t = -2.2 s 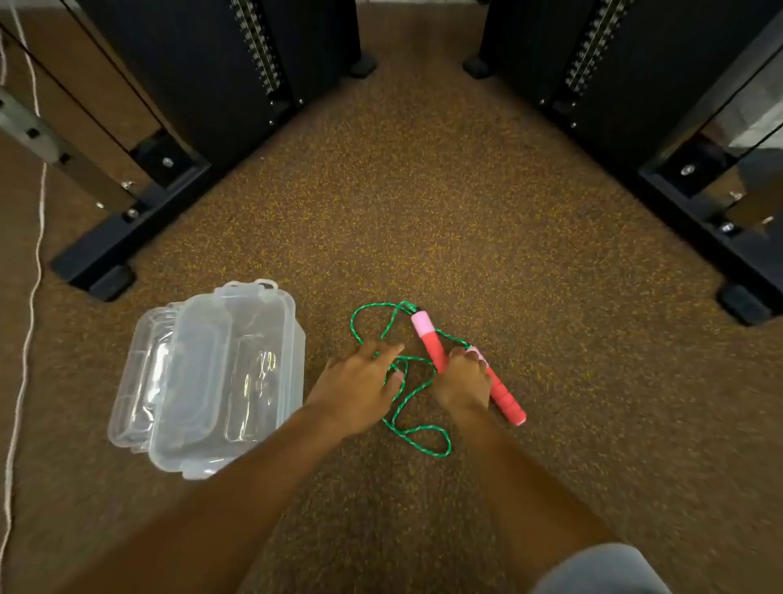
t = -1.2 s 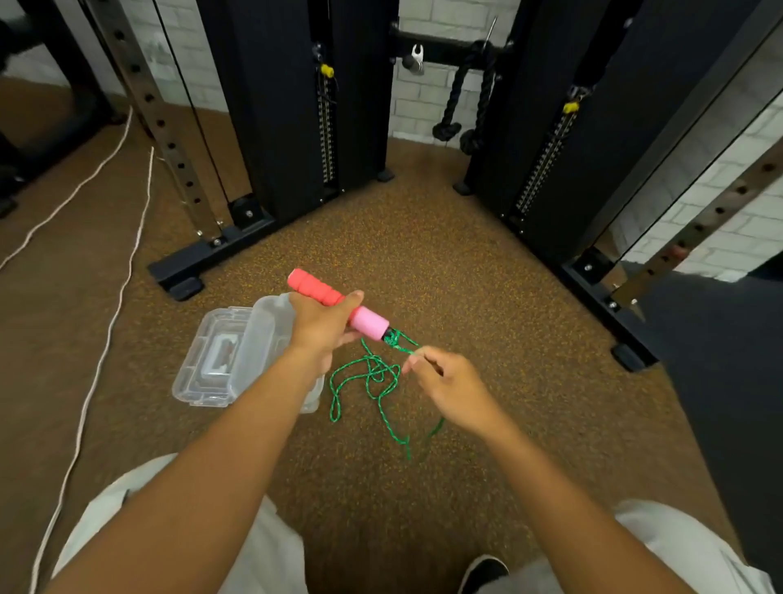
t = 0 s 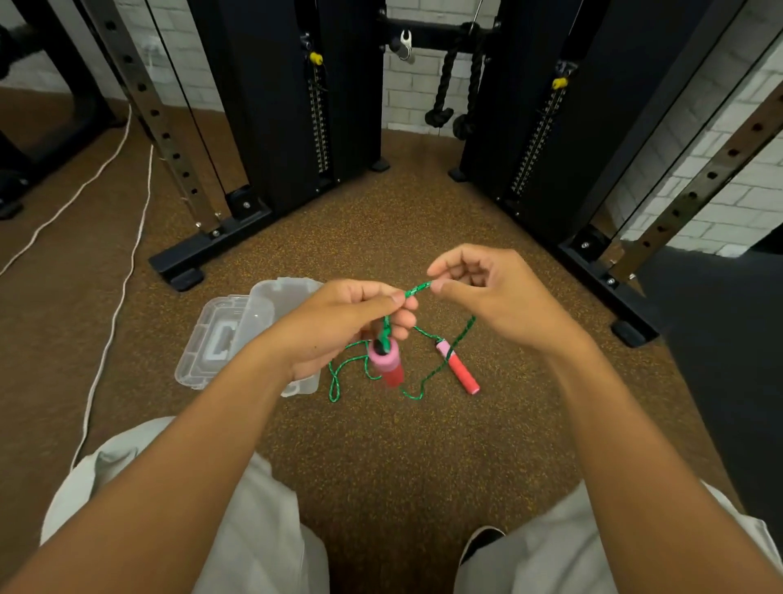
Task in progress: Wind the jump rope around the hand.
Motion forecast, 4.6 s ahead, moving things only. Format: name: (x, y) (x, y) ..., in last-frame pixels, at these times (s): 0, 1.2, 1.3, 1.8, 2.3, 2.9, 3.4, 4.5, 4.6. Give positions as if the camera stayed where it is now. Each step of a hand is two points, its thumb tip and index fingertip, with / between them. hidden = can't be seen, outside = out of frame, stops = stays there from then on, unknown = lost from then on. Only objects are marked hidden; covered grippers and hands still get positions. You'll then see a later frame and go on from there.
green jump rope with red and pink handles: (389, 343) (370, 327) (369, 329) (374, 332) (380, 341) (375, 327) stops
left hand: (398, 299)/(416, 308) (388, 275)/(358, 212) (382, 269)/(358, 215) (369, 254)/(374, 224) (392, 253)/(396, 241) (378, 259)/(365, 218) (395, 268)/(389, 222) (371, 237)/(378, 226) (377, 238)/(389, 229)
right hand: (435, 287)/(432, 279) (388, 328)/(388, 348) (390, 325)/(390, 346) (393, 336)/(394, 346) (419, 286)/(406, 284) (413, 322)/(399, 322) (410, 315)/(410, 331) (405, 324)/(412, 339) (409, 315)/(415, 328)

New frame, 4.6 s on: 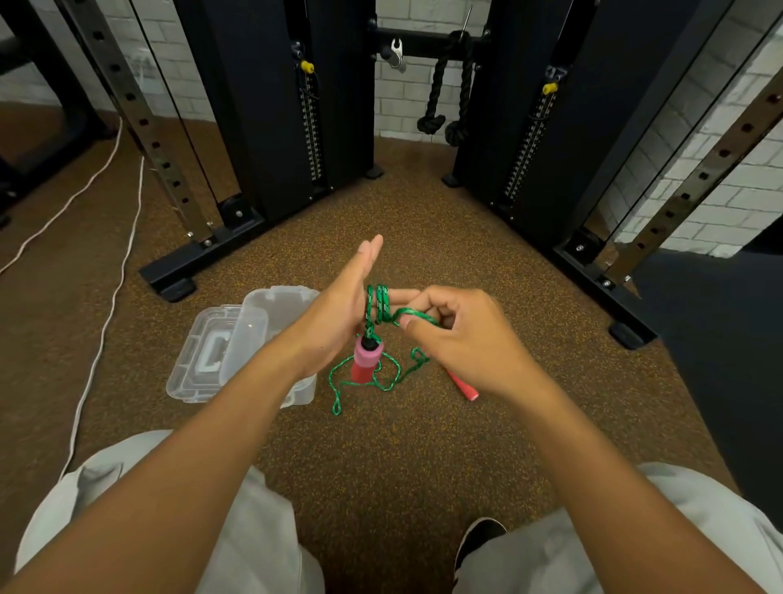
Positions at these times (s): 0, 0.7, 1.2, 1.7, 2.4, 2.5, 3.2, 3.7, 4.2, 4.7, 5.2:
green jump rope with red and pink handles: (372, 333) (369, 325) (367, 314) (390, 337) (383, 315) (378, 315) (409, 347) (386, 315) (409, 341) (405, 333) (398, 314)
left hand: (369, 242)/(382, 233) (383, 276)/(375, 228) (351, 237)/(342, 206) (378, 252)/(414, 242) (349, 231)/(371, 211) (350, 232)/(366, 209) (416, 259)/(435, 246) (356, 230)/(371, 208) (399, 257)/(427, 247) (369, 239)/(418, 241) (369, 239)/(384, 220)
right hand: (403, 321)/(410, 334) (410, 312)/(393, 319) (392, 333)/(392, 349) (425, 275)/(417, 292) (400, 334)/(417, 356) (395, 341)/(412, 362) (446, 278)/(435, 289) (403, 329)/(415, 356) (421, 308)/(428, 316) (431, 305)/(426, 320) (413, 325)/(415, 339)

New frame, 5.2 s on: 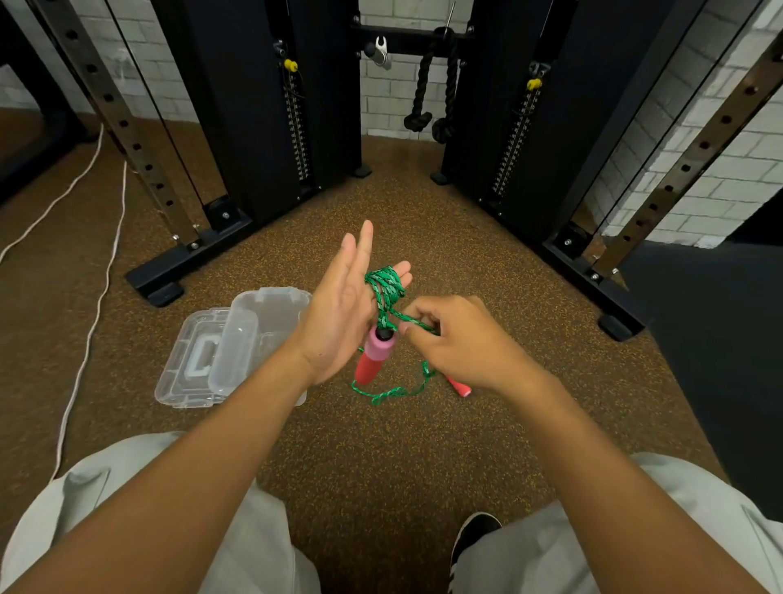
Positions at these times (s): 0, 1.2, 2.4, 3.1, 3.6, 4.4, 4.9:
green jump rope with red and pink handles: (384, 312) (380, 314) (370, 312) (373, 306) (393, 347) (369, 305) (379, 352)
left hand: (351, 237)/(368, 218) (347, 234)/(368, 220) (346, 240)/(380, 228) (370, 240)/(376, 211) (377, 244)/(422, 248) (360, 245)/(362, 216) (379, 255)/(414, 277)
right hand: (400, 323)/(402, 337) (399, 321)/(398, 338) (408, 293)/(410, 305) (397, 318)/(399, 331) (415, 289)/(414, 302) (403, 325)/(396, 333) (422, 302)/(412, 303)

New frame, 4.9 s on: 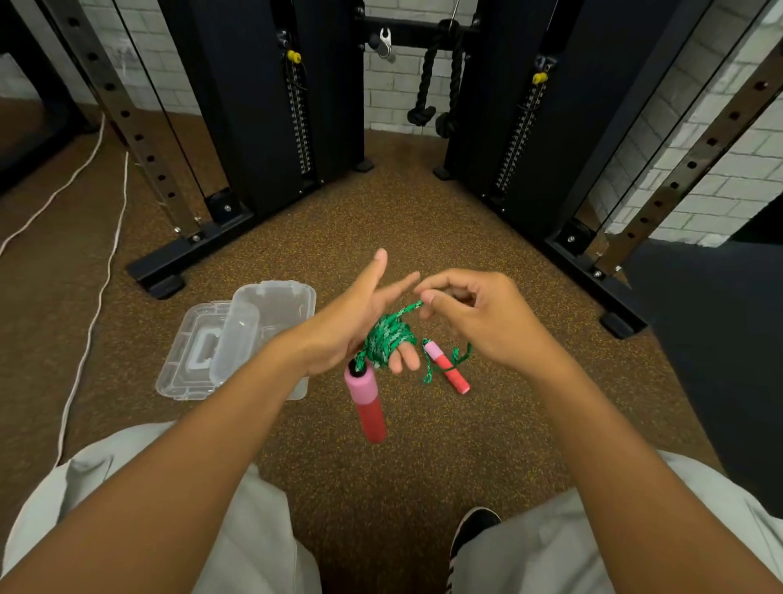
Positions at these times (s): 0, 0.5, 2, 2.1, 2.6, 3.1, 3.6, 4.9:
green jump rope with red and pink handles: (382, 345) (367, 301) (389, 329) (389, 341) (379, 314) (371, 284) (381, 329) (382, 307)
left hand: (384, 247)/(417, 270) (330, 218)/(378, 226) (399, 265)/(411, 241) (402, 262)/(423, 258) (353, 231)/(401, 246) (323, 214)/(336, 200) (391, 257)/(413, 253) (373, 261)/(367, 215)
right hand: (426, 295)/(416, 296) (404, 310)/(406, 313) (403, 327)/(408, 339) (408, 320)/(407, 322) (412, 303)/(407, 299) (383, 321)/(403, 345) (415, 300)/(395, 298) (393, 320)/(397, 329)

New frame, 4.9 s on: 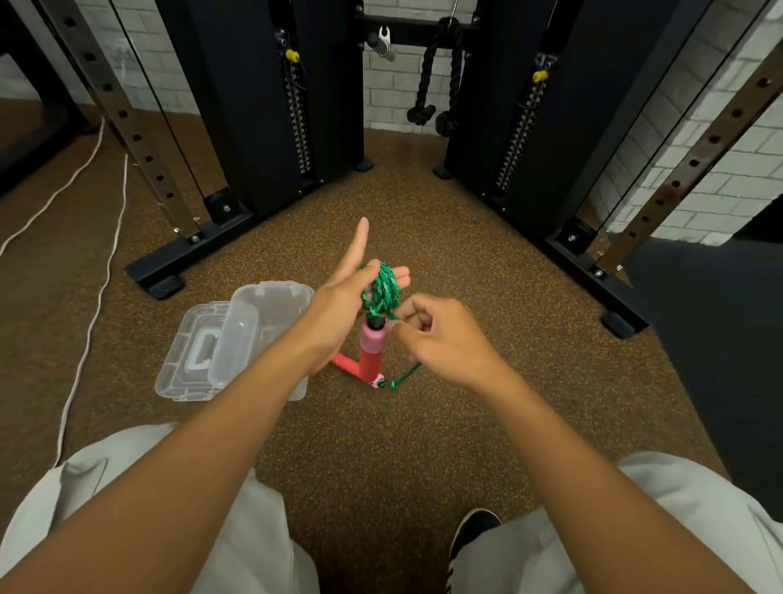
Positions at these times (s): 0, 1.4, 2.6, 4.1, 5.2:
green jump rope with red and pink handles: (378, 309) (393, 347) (399, 325) (398, 318) (397, 315)
left hand: (369, 262)/(363, 215) (391, 249)/(431, 261) (403, 258)/(408, 229) (393, 254)/(390, 219) (378, 242)/(403, 223)
right hand: (389, 321)/(394, 330) (407, 303)/(406, 304) (417, 309)/(431, 338) (407, 321)/(410, 332) (417, 316)/(400, 318)

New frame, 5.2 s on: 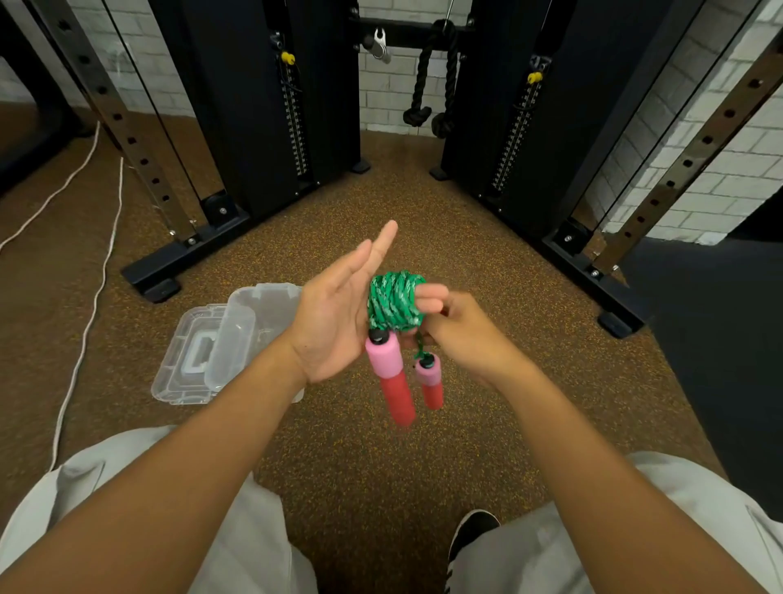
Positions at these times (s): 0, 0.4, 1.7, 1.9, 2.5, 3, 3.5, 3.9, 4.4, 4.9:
green jump rope with red and pink handles: (394, 316) (385, 313) (402, 308) (401, 316) (387, 314) (400, 333) (404, 336) (420, 319) (413, 304) (391, 314)
left hand: (373, 244)/(398, 224) (386, 250)/(374, 212) (417, 279)/(399, 221) (428, 306)/(425, 239) (395, 292)/(390, 236) (400, 302)/(410, 242) (405, 297)/(419, 251) (395, 286)/(404, 271) (432, 377)/(437, 350) (396, 367)/(392, 352)
right hand: (414, 317)/(397, 319) (406, 337)/(399, 340) (392, 301)/(408, 276) (400, 304)/(406, 292) (384, 311)/(401, 295) (377, 331)/(377, 300) (388, 321)/(393, 306) (405, 298)/(413, 285) (403, 276)/(409, 262) (400, 261)/(392, 271)

